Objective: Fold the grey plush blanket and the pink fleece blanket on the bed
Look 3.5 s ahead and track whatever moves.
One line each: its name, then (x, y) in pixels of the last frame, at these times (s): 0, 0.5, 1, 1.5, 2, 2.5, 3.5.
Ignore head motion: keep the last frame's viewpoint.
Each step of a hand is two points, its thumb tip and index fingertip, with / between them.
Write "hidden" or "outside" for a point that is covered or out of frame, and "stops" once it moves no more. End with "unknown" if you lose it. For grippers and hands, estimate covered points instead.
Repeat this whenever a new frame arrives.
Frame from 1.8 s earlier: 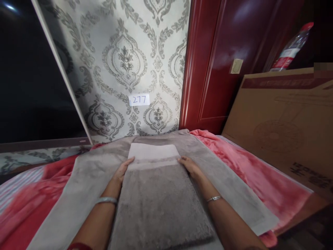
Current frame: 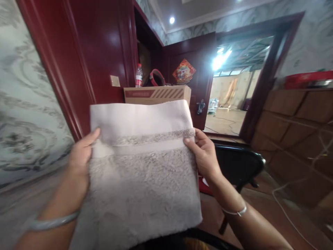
folded grey plush cloth with pale band: (145, 170) (214, 141) (218, 152) (220, 153) (220, 151) (219, 151) (205, 159)
right hand: (185, 139)/(184, 131) (235, 124)/(231, 122) (234, 134)/(230, 134) (229, 150)/(227, 135) (236, 153)/(235, 140) (230, 154)/(227, 138) (200, 162)/(196, 147)

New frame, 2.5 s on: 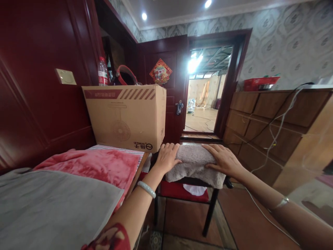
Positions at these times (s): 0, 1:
folded grey plush cloth with pale band: (195, 161) (179, 176)
left hand: (182, 162)/(179, 147) outside
right hand: (206, 163)/(201, 146) (174, 182)/(169, 161)

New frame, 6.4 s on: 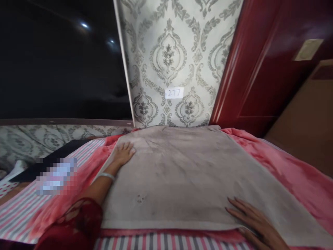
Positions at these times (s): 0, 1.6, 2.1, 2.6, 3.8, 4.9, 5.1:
large grey plush blanket: (182, 174) (182, 174) (185, 170) (186, 172) (185, 165) stops
right hand: (236, 227)/(226, 210) (240, 156)/(240, 150) (244, 148)/(244, 148) (245, 150)/(246, 150) (230, 152)/(234, 149) (226, 152)/(228, 147) (233, 152)/(237, 148)

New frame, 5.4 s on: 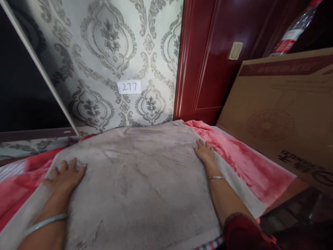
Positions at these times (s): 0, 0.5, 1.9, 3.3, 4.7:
left hand: (84, 160)/(73, 159) (90, 159)/(81, 157) (127, 170)/(129, 159) (162, 154)/(163, 147) (163, 155)/(164, 148)
right hand: (195, 146)/(197, 141) (195, 145)/(195, 141) (169, 145)/(167, 145) (167, 146)/(165, 147) (166, 142)/(166, 145)

